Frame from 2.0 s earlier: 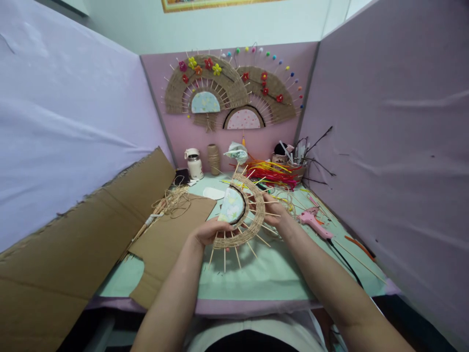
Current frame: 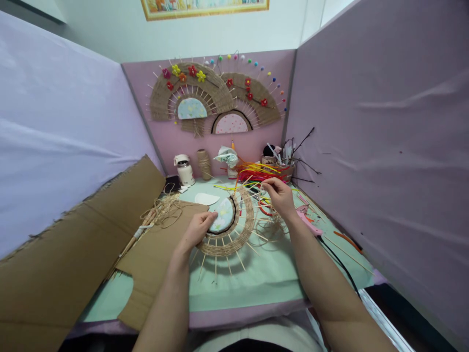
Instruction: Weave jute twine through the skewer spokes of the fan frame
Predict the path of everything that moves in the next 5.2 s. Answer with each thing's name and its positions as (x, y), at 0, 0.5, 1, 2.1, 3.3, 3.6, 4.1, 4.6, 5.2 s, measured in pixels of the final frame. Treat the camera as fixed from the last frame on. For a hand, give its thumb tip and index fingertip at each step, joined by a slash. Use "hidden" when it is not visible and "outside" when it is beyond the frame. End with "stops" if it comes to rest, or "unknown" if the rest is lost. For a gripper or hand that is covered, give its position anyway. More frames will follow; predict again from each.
semicircular fan frame with skewer spokes: (229, 222) (233, 226) (233, 227) (233, 220) (242, 224) (239, 230) (237, 244) (242, 249) (245, 258)
left hand: (217, 213)/(212, 225) (219, 216)/(213, 228) (221, 219)/(214, 230) (219, 213)/(214, 225) (229, 217)/(226, 233) (220, 210)/(216, 220) (224, 198)/(226, 204) (225, 202)/(225, 209) (237, 208)/(237, 213)
right hand: (264, 184)/(262, 186) (252, 194)/(251, 198) (261, 186)/(260, 189) (256, 192)/(251, 189) (257, 193)/(250, 194) (253, 198)/(246, 198) (245, 206)/(239, 206) (248, 202)/(242, 201) (252, 191)/(250, 191)

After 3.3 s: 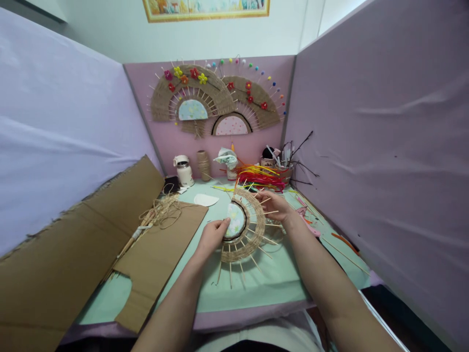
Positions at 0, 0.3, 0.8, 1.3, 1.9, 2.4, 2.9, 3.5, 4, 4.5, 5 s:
semicircular fan frame with skewer spokes: (243, 225) (240, 231) (237, 245) (242, 250) (245, 258) (245, 257) (243, 251) (247, 256) (244, 250) (241, 245) (242, 243)
left hand: (229, 218)/(226, 234) (220, 211)/(216, 221) (225, 199)/(227, 204) (226, 203)/(225, 210) (237, 209)/(238, 214) (236, 209)/(236, 214) (228, 204)/(229, 208) (241, 213)/(244, 214) (237, 211)/(239, 209) (230, 207)/(233, 205) (226, 206)/(227, 203)
right hand: (257, 195)/(250, 195) (253, 200)/(246, 200) (246, 207)/(239, 207) (248, 203)/(242, 202) (252, 192)/(250, 193) (252, 192)/(251, 194) (250, 193)/(248, 211) (244, 210)/(247, 216) (250, 194)/(248, 205) (254, 189)/(249, 200) (249, 197)/(247, 208)

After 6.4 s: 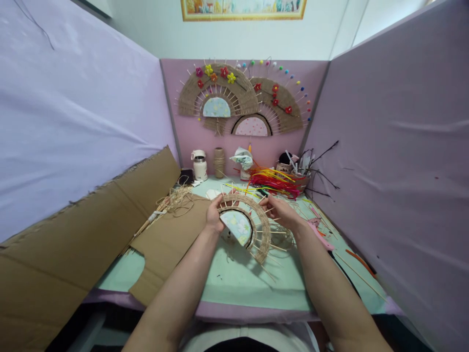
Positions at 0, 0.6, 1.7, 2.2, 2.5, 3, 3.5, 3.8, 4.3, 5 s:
semicircular fan frame with skewer spokes: (245, 223) (247, 223) (243, 207) (233, 196) (218, 180) (156, 130) (180, 169) (219, 192) (228, 202) (224, 198)
long loose strand of jute twine: (280, 238) (279, 238) (277, 235) (260, 233) (256, 202) (244, 212) (244, 215) (247, 223) (259, 221) (253, 219)
left hand: (224, 195)/(225, 195) (233, 198)/(238, 198) (234, 200)/(235, 199) (222, 193)/(224, 190) (202, 179)/(206, 177) (137, 143)/(144, 134) (164, 176)/(170, 171) (208, 187)/(211, 183) (219, 195)/(222, 191) (215, 195)/(216, 190)
right hand: (266, 194)/(260, 206) (260, 203)/(265, 210) (279, 187)/(274, 196) (271, 191)/(261, 199) (250, 176)/(254, 180) (246, 160)/(251, 165) (287, 166)/(283, 170) (261, 190)/(262, 188) (260, 184)/(246, 191) (252, 197)/(249, 197)

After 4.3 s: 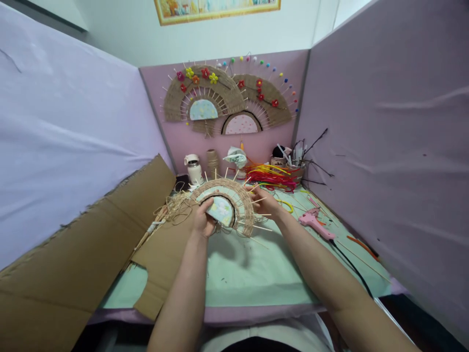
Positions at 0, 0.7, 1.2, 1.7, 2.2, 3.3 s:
semicircular fan frame with skewer spokes: (224, 204) (220, 201) (221, 201) (217, 200) (215, 199) (217, 194)
left hand: (214, 198)/(216, 194) (210, 199)/(211, 194) (211, 198)/(212, 193) (208, 198)/(208, 194) (205, 198)/(205, 194) (215, 199)/(215, 197)
right hand: (254, 182)/(241, 191) (247, 196)/(245, 196) (250, 196)/(247, 194) (252, 190)/(249, 191) (252, 188)/(250, 192) unknown

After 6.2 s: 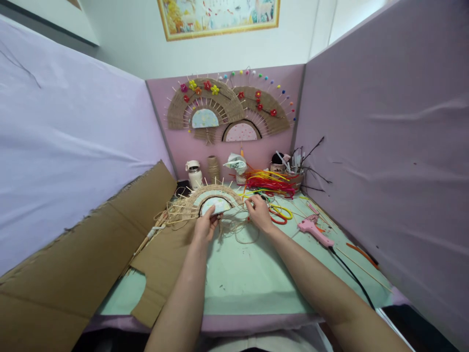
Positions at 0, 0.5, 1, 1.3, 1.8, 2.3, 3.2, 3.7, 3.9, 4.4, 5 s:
semicircular fan frame with skewer spokes: (215, 200) (217, 204) (218, 206) (220, 206) (221, 213) (217, 206) (214, 201) (215, 202) (215, 200) (210, 201) (206, 205)
left hand: (215, 206)/(215, 205) (219, 209)/(219, 209) (221, 211)/(221, 210) (223, 212)/(224, 211) (227, 223)/(227, 220) (221, 212)/(220, 212) (216, 209)/(215, 209) (218, 210)/(218, 211) (216, 209)/(217, 209) (212, 207)/(210, 206) (203, 209)/(203, 208)

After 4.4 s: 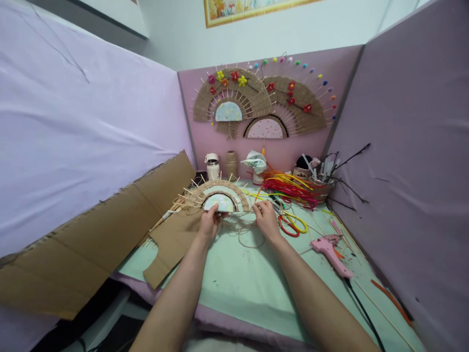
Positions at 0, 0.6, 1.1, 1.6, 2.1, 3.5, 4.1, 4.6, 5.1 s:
semicircular fan frame with skewer spokes: (218, 198) (215, 200) (217, 202) (221, 205) (223, 202) (226, 210) (230, 213) (231, 218) (231, 226)
long loose strand of jute twine: (245, 228) (247, 229) (248, 230) (250, 230) (249, 231) (253, 230) (255, 234) (255, 230) (258, 229)
left hand: (219, 204)/(218, 202) (212, 204)/(212, 203) (212, 205)/(212, 205) (214, 207)/(213, 207) (214, 201)/(216, 201) (220, 203)/(221, 203) (225, 206)/(226, 202) (225, 207)/(225, 201) (227, 213)/(230, 206)
right hand: (255, 205)/(252, 208) (252, 208)/(252, 213) (254, 206)/(256, 210) (255, 206)/(255, 209) (250, 207)/(251, 213) (254, 206)/(253, 208) (257, 205)/(258, 206) (262, 202)/(262, 202) (254, 209)/(252, 210)

